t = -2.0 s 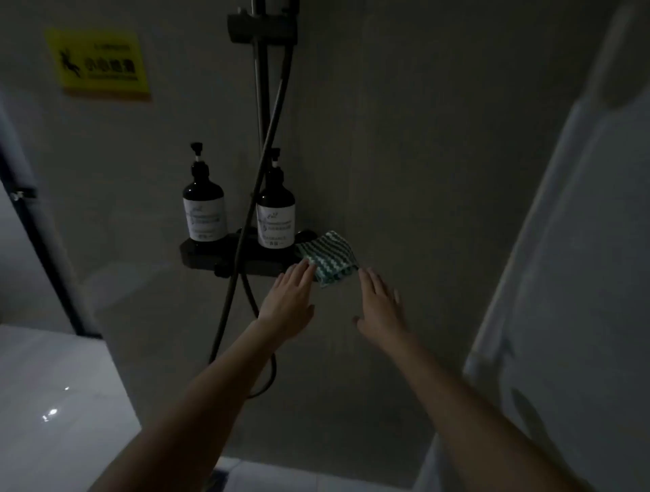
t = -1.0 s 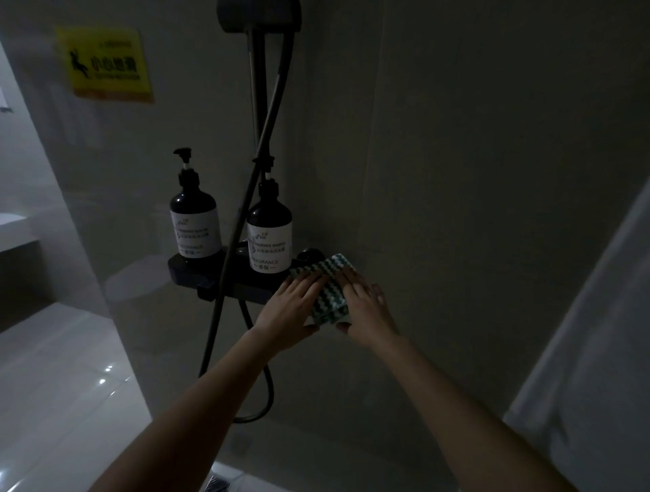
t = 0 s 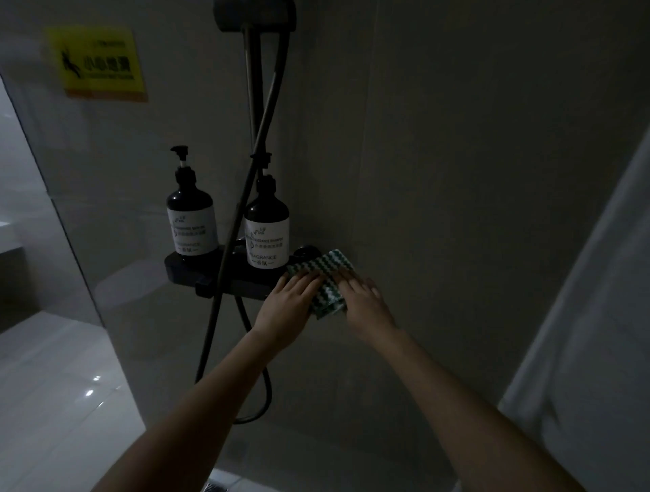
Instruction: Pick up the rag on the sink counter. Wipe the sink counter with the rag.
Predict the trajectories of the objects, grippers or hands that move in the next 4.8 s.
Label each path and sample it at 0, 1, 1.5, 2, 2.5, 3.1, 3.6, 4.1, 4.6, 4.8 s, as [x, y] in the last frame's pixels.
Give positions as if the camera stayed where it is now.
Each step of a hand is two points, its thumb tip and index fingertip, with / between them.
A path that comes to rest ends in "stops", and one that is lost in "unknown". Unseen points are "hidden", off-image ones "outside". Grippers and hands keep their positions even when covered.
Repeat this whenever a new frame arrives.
green and white striped rag: [326, 281] [218, 275] [10, 358] outside outside outside outside outside outside outside
left hand: [315, 299]/[322, 265] [185, 279]/[199, 251] outside outside outside outside outside outside outside outside
right hand: [339, 298]/[336, 265] [246, 262]/[220, 234] [43, 346]/[8, 309] outside outside outside outside outside outside outside

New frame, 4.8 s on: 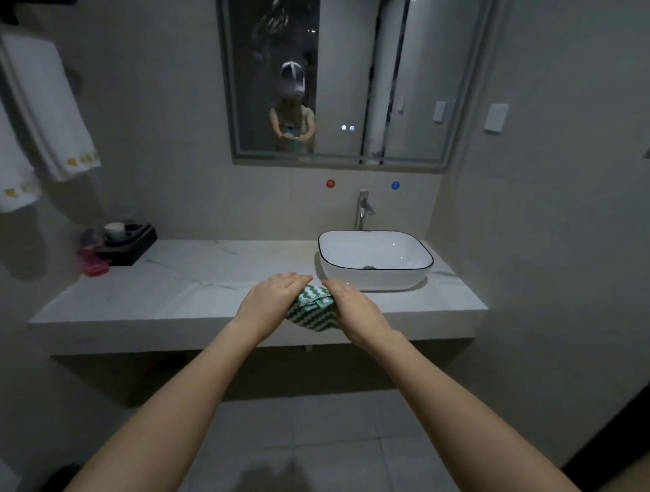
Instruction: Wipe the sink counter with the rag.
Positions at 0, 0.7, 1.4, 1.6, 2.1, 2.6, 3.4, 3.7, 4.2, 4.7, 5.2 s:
green and white striped rag: [314, 307] [275, 254] [241, 216] [239, 223] [249, 246] [254, 274] [254, 292] [254, 288] [253, 288] [257, 293] [256, 286]
left hand: [288, 297]/[306, 272] [263, 240]/[272, 229] [228, 211]/[235, 214] [223, 218]/[232, 221] [239, 242]/[242, 239] [242, 272]/[248, 270] [233, 300]/[243, 302] [217, 310]/[224, 291] [214, 311]/[216, 292] [214, 310]/[216, 290] [210, 305]/[215, 284]
right hand: [336, 308]/[324, 273] [286, 256]/[279, 236] [250, 216]/[247, 207] [250, 219]/[246, 210] [260, 240]/[255, 230] [266, 276]/[260, 269] [261, 297]/[256, 285] [243, 287]/[245, 279] [238, 293]/[240, 283] [247, 298]/[246, 300] [254, 291]/[245, 285]

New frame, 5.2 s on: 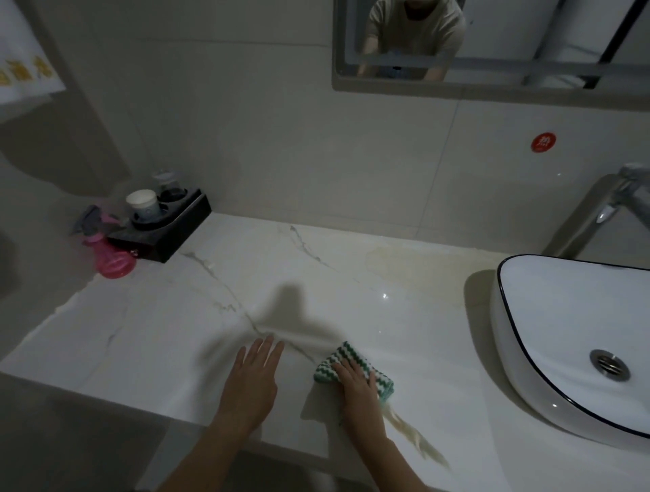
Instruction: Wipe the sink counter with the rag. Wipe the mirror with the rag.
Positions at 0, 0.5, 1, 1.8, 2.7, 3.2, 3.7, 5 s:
green and white striped rag: [352, 373] [355, 338] [428, 203] outside outside outside outside outside
left hand: [261, 400]/[274, 351] [282, 358]/[293, 309] [328, 245]/[342, 188] [333, 9]/outside outside outside outside outside
right hand: [348, 393]/[330, 361] [363, 320]/[353, 311] [435, 177]/[421, 170] outside outside outside outside unknown

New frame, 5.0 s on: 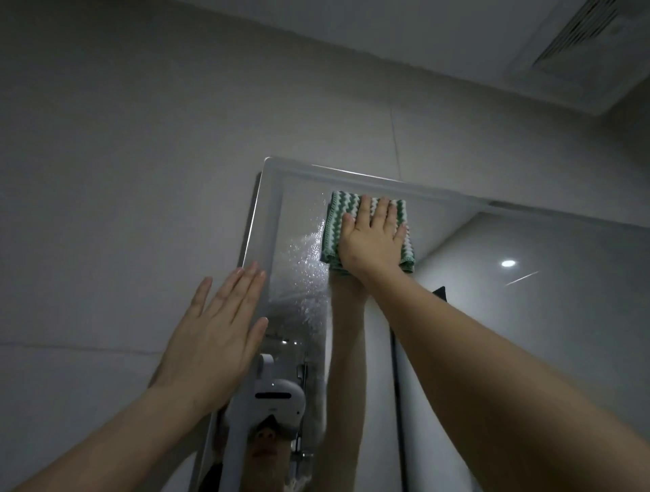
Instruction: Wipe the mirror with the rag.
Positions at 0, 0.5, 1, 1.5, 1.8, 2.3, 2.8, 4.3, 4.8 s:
green and white striped rag: [368, 231] [331, 200] [293, 210] [301, 306] [282, 408] outside outside [392, 383] [393, 277]
left hand: [260, 318]/[251, 275] [257, 307]/[248, 278] [254, 307]/[246, 266] [254, 338]/[243, 290] [223, 454]/[216, 387] outside outside [256, 407]/[243, 353] [288, 313]/[276, 278]
right hand: [350, 213]/[369, 192] [309, 181]/[329, 162] [265, 195]/[277, 168] [271, 302]/[287, 262] [249, 417]/[268, 358] outside/[277, 459] outside [365, 365]/[385, 322] [369, 260]/[388, 233]

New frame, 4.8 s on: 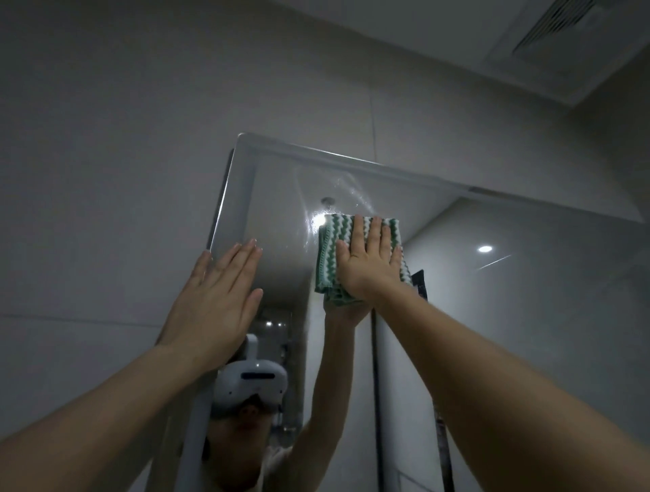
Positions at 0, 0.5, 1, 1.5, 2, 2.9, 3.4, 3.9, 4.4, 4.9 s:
green and white striped rag: [363, 255] [363, 201] [330, 244] [296, 380] outside outside [387, 487] [402, 338] [405, 250] [404, 196]
left hand: [258, 286]/[248, 253] [263, 240]/[256, 203] [252, 270]/[245, 230] [215, 417]/[205, 359] outside outside outside/[275, 465] [327, 381]/[306, 334] [353, 291]/[332, 258] [361, 219]/[353, 185]
right hand: [339, 237]/[359, 212] [346, 185]/[364, 169] [306, 232]/[320, 202] [262, 380]/[283, 329] outside outside [361, 480]/[379, 422] [380, 323]/[397, 287] [388, 235]/[399, 209] [389, 181]/[398, 162]

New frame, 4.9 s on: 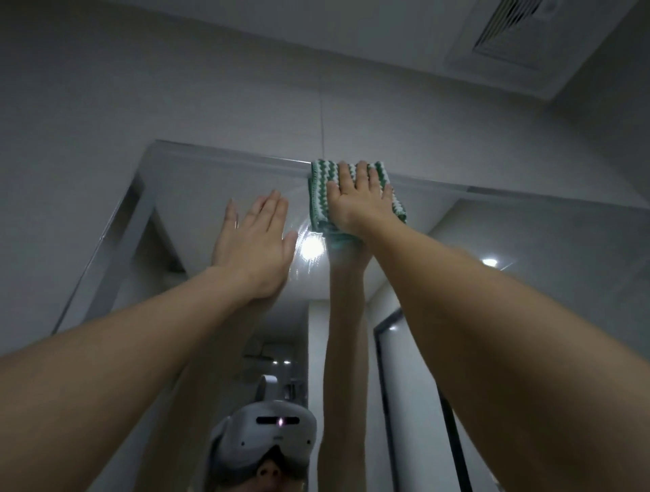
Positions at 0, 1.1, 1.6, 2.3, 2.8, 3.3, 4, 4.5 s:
green and white striped rag: [355, 197] [402, 414] outside outside outside outside [497, 434] [449, 284]
left hand: [294, 224]/[283, 187] [298, 486]/[280, 402] outside outside outside outside outside/[368, 434] [398, 362]/[361, 317]
right hand: [333, 180]/[345, 160] [370, 403]/[385, 347] outside outside outside outside [467, 446]/[446, 375] [423, 276]/[418, 238]

